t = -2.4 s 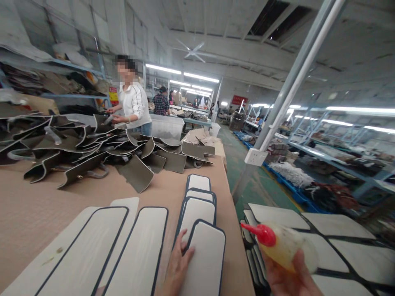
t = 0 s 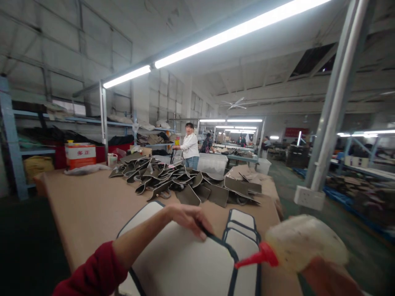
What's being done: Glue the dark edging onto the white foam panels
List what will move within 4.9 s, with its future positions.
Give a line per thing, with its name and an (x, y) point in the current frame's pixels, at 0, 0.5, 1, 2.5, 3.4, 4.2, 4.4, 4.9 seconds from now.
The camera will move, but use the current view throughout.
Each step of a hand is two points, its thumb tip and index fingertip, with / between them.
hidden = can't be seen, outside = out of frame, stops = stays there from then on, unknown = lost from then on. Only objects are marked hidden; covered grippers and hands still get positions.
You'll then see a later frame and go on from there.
glue squeeze bottle with red nozzle: hidden (292, 229) (287, 228) (297, 252) (314, 266) (325, 274) (327, 281) (317, 289)
white foam panel with dark edging: (182, 263) (182, 262) (182, 257) (180, 249) (185, 256) (202, 267) (205, 278) (197, 295)
left hand: (203, 249)/(215, 246) (208, 233)/(216, 237) (207, 226)/(213, 231) (205, 218)/(213, 220) (201, 214)/(208, 212) (209, 217)/(211, 214) (211, 221)/(210, 219) (205, 226)/(205, 225)

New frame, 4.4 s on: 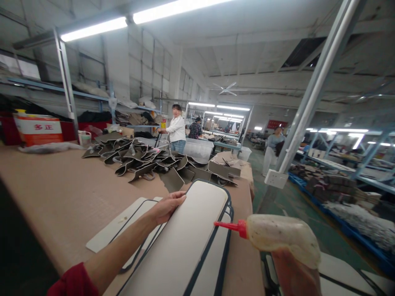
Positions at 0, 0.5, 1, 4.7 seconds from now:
glue squeeze bottle with red nozzle: (277, 236) (269, 242) (247, 229) hidden
white foam panel with dark edging: (182, 243) (175, 255) (167, 234) (180, 198)
left hand: (191, 198)/(191, 196) (186, 201)/(186, 201) (182, 187)/(178, 189) (169, 169)/(167, 169)
right hand: (276, 241)/(286, 219) (273, 247)/(278, 220) (247, 231)/(255, 209) unknown

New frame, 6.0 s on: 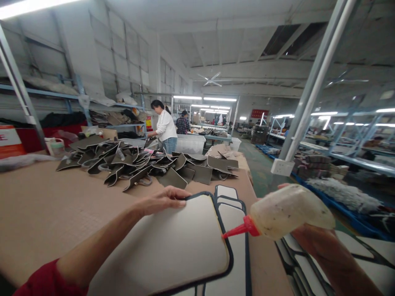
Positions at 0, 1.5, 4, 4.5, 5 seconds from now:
glue squeeze bottle with red nozzle: (286, 212) (270, 223) hidden (225, 230) (253, 251)
white foam panel with dark edging: (167, 247) (179, 229) (225, 192) (225, 192) (199, 213)
left hand: (189, 206)/(197, 203) (180, 183)/(182, 179) unknown
right hand: (288, 221)/(284, 187) (272, 223)/(274, 202) unknown

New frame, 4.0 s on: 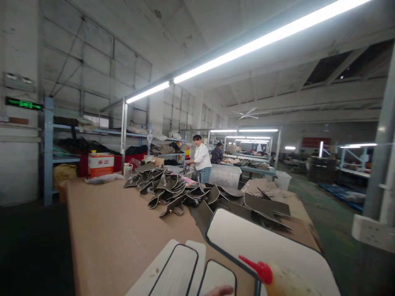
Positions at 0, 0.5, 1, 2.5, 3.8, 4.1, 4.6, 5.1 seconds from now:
white foam panel with dark edging: (268, 248) (268, 248) (233, 270) (207, 287) (208, 274) (215, 281) outside outside

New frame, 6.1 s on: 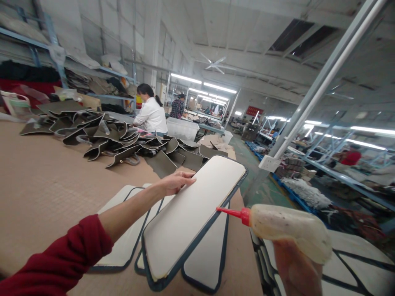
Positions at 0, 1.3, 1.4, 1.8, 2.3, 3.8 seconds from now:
glue squeeze bottle with red nozzle: hidden (248, 265) (264, 255) (335, 211) (313, 204) (265, 224)
white foam panel with dark edging: (193, 212) (199, 193) (199, 193) (188, 212) (188, 207) (195, 199)
left hand: (200, 183)/(203, 180) (203, 170)/(200, 170) (203, 170)/(199, 170) (195, 185)/(200, 180) (189, 186)/(197, 179) (198, 176)/(197, 170)

